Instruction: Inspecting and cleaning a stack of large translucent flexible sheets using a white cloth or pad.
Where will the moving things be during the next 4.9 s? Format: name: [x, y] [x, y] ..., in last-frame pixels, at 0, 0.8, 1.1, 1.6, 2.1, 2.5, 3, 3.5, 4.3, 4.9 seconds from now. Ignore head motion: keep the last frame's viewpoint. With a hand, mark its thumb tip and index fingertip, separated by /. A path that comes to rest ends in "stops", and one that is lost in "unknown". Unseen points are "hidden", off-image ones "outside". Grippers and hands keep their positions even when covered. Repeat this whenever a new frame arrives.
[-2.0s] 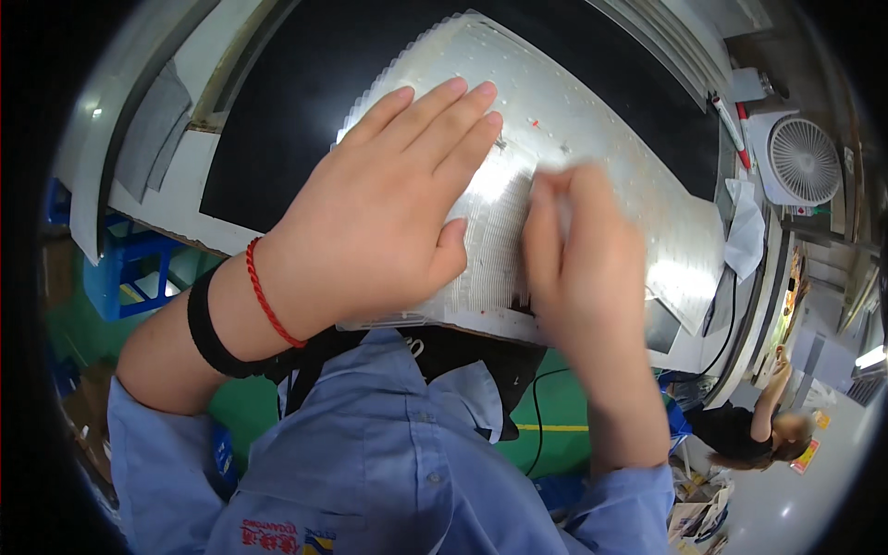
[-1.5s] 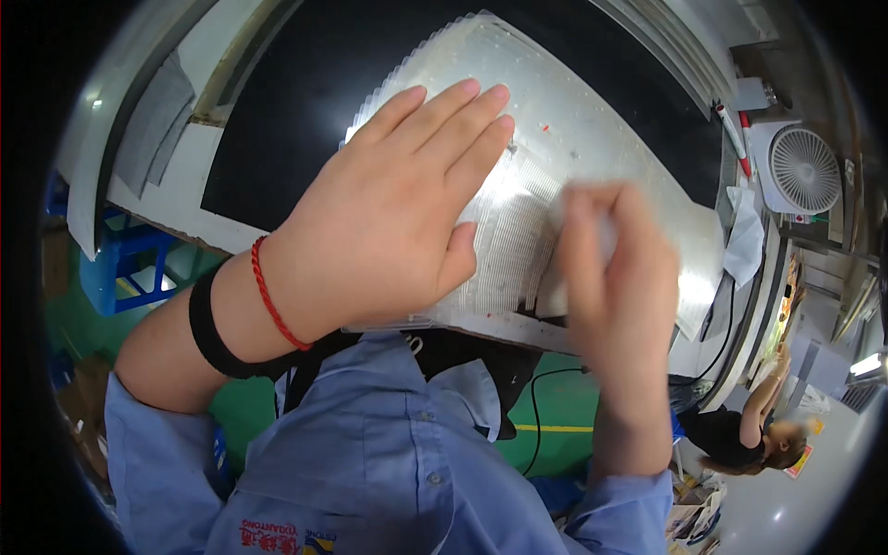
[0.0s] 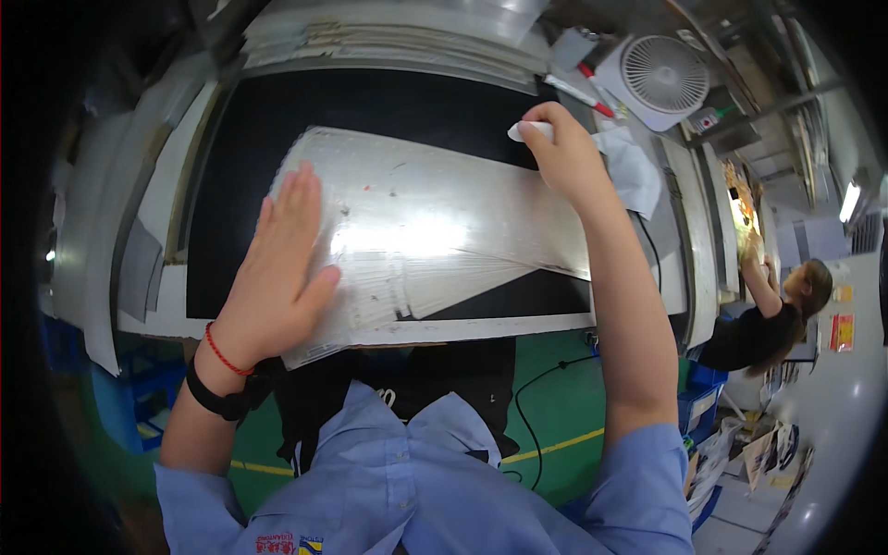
white wiping cloth: [631, 172] [669, 162] [602, 177] [390, 128] [356, 152] [354, 231] [356, 213] [351, 389] [365, 324] [345, 367]
left hand: [318, 273]/[314, 180] [290, 362]/[270, 339] [303, 371]/[294, 349] [287, 269]/[302, 212] [291, 272]/[306, 217] [292, 268]/[307, 213] [284, 266]/[304, 213] [289, 263]/[307, 213] [279, 273]/[301, 215] [279, 277]/[303, 220]
right hand: [520, 131]/[529, 126] [695, 139]/[691, 136] [603, 111]/[602, 116] [420, 144]/[387, 120] [388, 222]/[365, 201] [402, 238]/[368, 227] [385, 248]/[360, 236] [392, 392]/[369, 380] [407, 324]/[386, 297] [398, 372]/[366, 330]

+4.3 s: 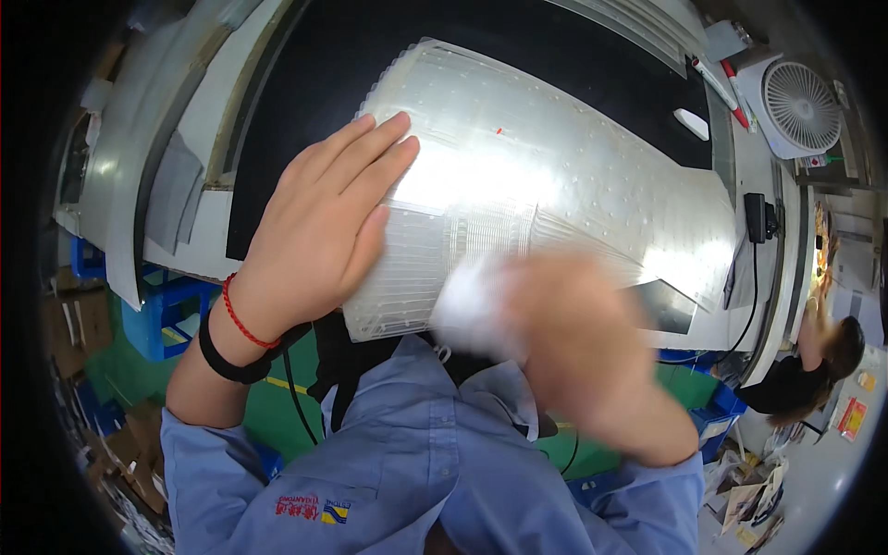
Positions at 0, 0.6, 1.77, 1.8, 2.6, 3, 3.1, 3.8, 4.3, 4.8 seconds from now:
white wiping cloth: [469, 302] [426, 331] [444, 337] [496, 279] [617, 372] [620, 341] [610, 328] [598, 330] [590, 332] [582, 312]
left hand: [364, 213]/[406, 145] [362, 219]/[408, 150] [368, 199]/[409, 137] [365, 199]/[407, 137] [357, 335]/[356, 314] [340, 305]/[345, 294] [348, 316]/[352, 302] [353, 308]/[370, 336] [372, 340]/[389, 333] [392, 354]/[399, 329]
right hand: [525, 318]/[509, 281] [493, 365]/[468, 312] [482, 360]/[460, 350] [505, 315]/[485, 297] [623, 395]/[623, 382] [591, 306]/[608, 310] [592, 303]/[596, 292] [560, 318]/[547, 289] [573, 316]/[573, 279] [585, 317]/[591, 304]

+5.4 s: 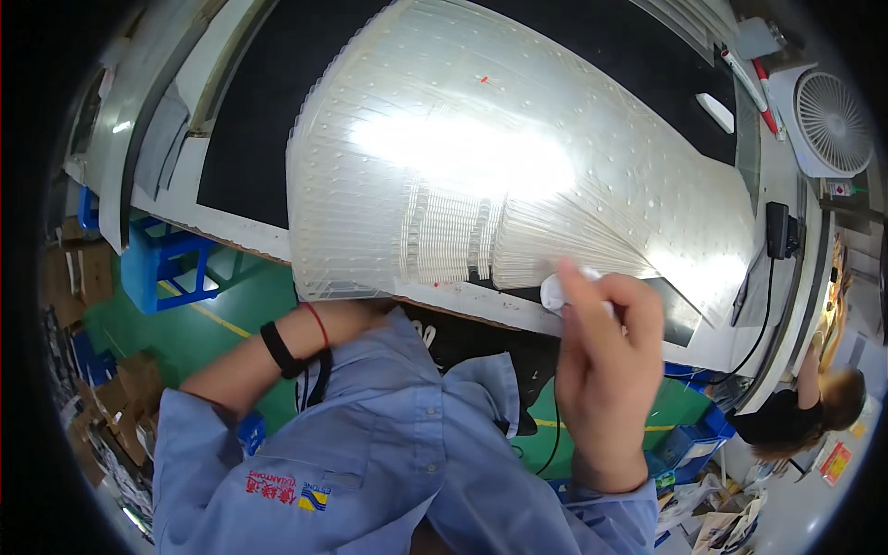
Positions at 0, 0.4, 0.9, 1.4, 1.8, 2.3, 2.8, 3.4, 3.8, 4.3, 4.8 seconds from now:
white wiping cloth: [566, 291] [587, 168] [394, 340] [610, 302] [606, 265] [604, 260] [609, 268] stops
left hand: [393, 332]/[404, 310] [320, 416]/[342, 400] [293, 250]/[317, 194] [237, 117]/[281, 68] [208, 120]/[252, 82] outside outside outside outside outside outside
right hand: [567, 318]/[576, 265] [596, 197]/[609, 150] [461, 374]/[425, 319] [621, 291]/[621, 264] [581, 241]/[606, 205] [583, 236]/[606, 201] [579, 248]/[599, 210] [578, 248]/[602, 208] [581, 243]/[603, 207] [578, 245]/[600, 209] [575, 248]/[600, 210]

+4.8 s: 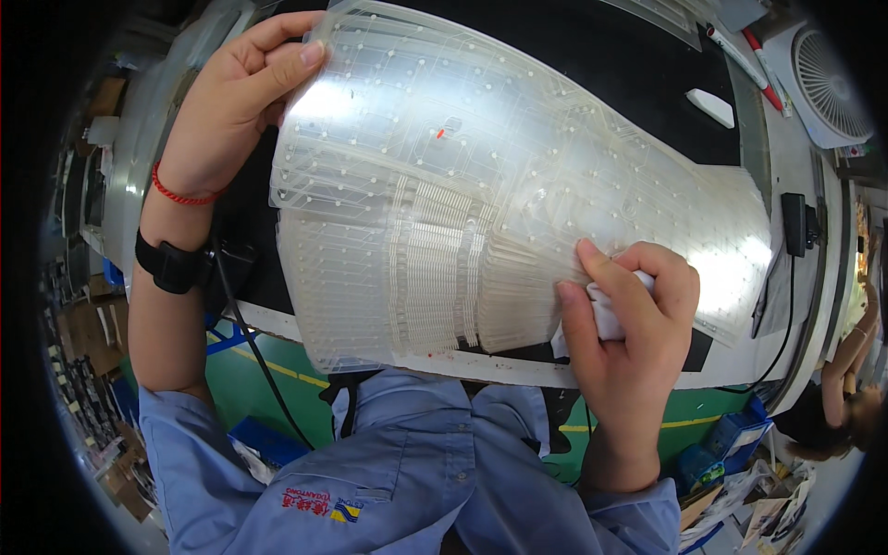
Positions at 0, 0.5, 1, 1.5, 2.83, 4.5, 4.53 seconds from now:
white wiping cloth: [605, 311] [606, 310] [619, 322] [616, 294] [818, 251] [802, 309] [802, 309]
large fanned stack of translucent sheets: [479, 247] [479, 247] [479, 247] [479, 247] [479, 247] [446, 283] [435, 294]
thin bunch of translucent sheets with red mark: [502, 147] [500, 151] [446, 12] [254, 96] [180, 303] stops
left hand: [308, 54]/[338, 33] [320, 79]/[361, 72] [168, 77]/[198, 55] [144, 237]/[159, 210] [240, 336]/[276, 280] [225, 254]/[236, 210] [223, 265]/[233, 222]
right hand: [569, 291]/[588, 253] [570, 293]/[589, 252] [589, 309]/[628, 302] [603, 315]/[610, 273] [822, 255]/[827, 228] [508, 436]/[499, 408] [491, 437]/[482, 403]

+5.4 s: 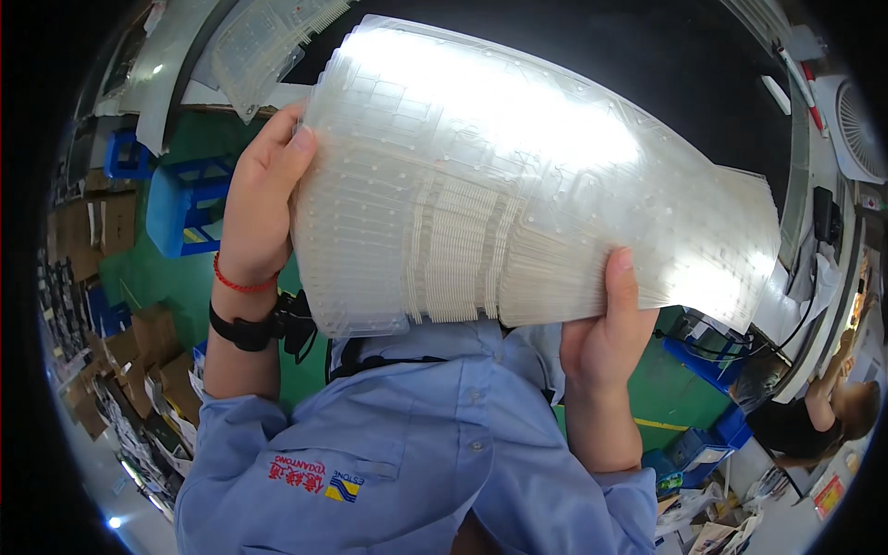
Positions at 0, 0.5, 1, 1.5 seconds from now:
large fanned stack of translucent sheets: [516, 187] [516, 183] [518, 185] [522, 164]
left hand: [311, 131]/[338, 106] [314, 125]/[339, 95] [319, 98]/[356, 80] [328, 70]/[348, 43]
right hand: [623, 251]/[635, 213] [628, 253]/[635, 214] [642, 246]/[645, 207] [778, 314]/[770, 261]

